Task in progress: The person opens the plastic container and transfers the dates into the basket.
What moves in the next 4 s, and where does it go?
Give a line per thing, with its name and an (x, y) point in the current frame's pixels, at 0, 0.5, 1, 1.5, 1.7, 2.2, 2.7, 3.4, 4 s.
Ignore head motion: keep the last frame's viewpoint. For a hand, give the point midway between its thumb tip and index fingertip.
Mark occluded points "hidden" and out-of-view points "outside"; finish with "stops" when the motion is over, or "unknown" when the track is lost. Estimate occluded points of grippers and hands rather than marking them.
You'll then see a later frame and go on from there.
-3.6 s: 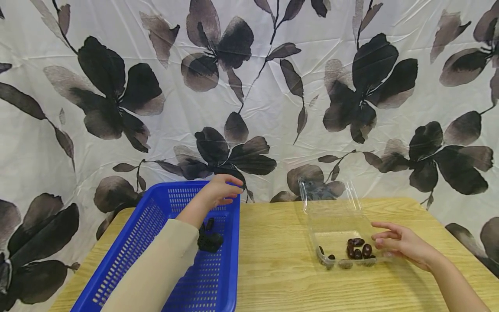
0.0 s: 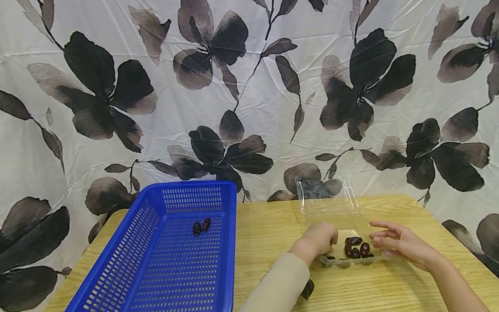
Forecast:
dark brown date: hidden (334, 246) (331, 226) (323, 217) (312, 212) (279, 200) (245, 196) (200, 205) (187, 228)
left hand: (325, 245) (332, 236) (329, 215) (320, 205) (309, 201) (277, 189) (242, 184) (199, 194) (186, 218)

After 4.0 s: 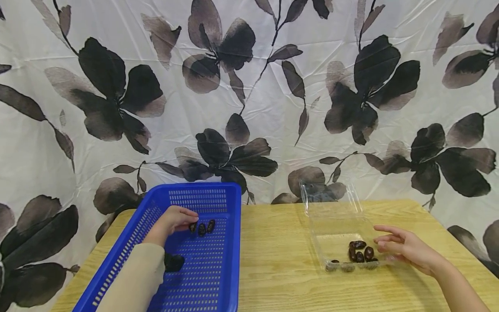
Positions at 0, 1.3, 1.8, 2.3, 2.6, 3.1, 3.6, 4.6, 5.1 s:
left hand: (191, 218) (192, 216) (217, 194) (246, 185) (266, 188) (297, 200) (323, 226) (347, 247) (348, 255)

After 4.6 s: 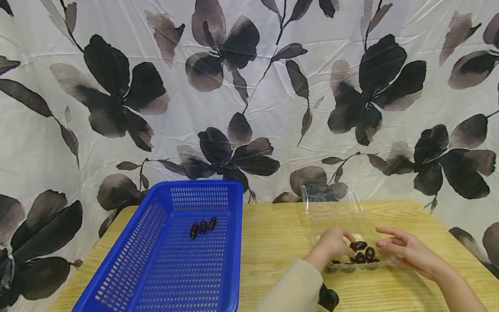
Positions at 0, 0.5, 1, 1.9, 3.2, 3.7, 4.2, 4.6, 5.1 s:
dark brown date: (352, 254) (353, 252) (350, 249) (341, 223) (264, 189) (233, 190) (208, 197) (194, 205) (182, 220)
left hand: (348, 247) (349, 255) (342, 250) (336, 222) (257, 188) (228, 189) (204, 195) (192, 204) (178, 219)

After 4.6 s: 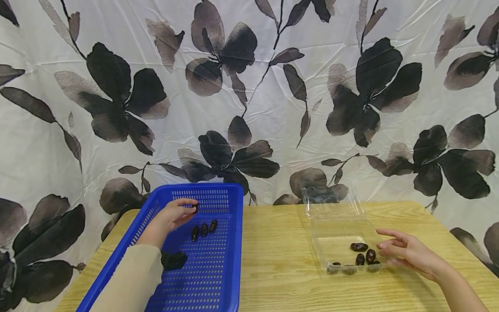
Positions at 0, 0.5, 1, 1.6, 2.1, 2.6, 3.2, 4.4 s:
dark brown date: (195, 207) (183, 222) (189, 234) stops
left hand: (193, 207) (179, 222) (180, 231) (190, 210) (216, 191) (247, 194) (280, 202) (337, 245)

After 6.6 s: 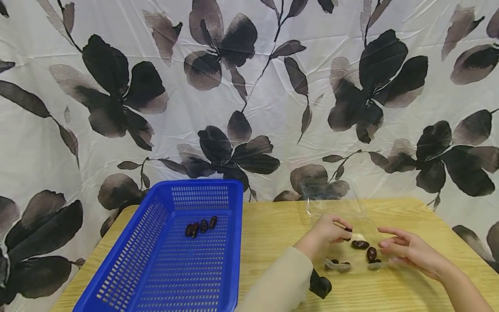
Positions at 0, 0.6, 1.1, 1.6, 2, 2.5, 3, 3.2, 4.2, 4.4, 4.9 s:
dark brown date: (348, 233) (321, 207) (270, 195) (228, 198) (203, 203) (186, 216) (185, 227) (182, 230) stops
left hand: (344, 230) (316, 203) (265, 192) (225, 195) (201, 199) (182, 213) (181, 224) (176, 227) (202, 191) (216, 179) (267, 188)

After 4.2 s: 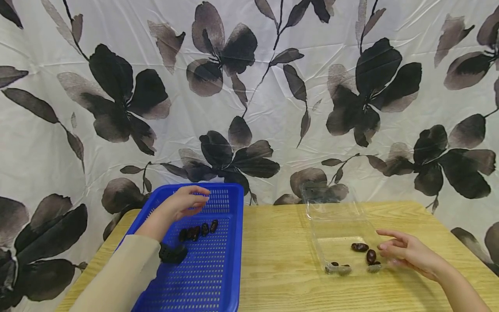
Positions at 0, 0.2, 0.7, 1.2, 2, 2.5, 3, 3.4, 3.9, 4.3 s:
dark brown date: (332, 266) (332, 266) (332, 266) (332, 266) (332, 266) (335, 263) (338, 260) (336, 252) (313, 231) (294, 218)
left hand: (203, 194) (218, 183) (267, 190) (294, 206) (330, 251) unknown

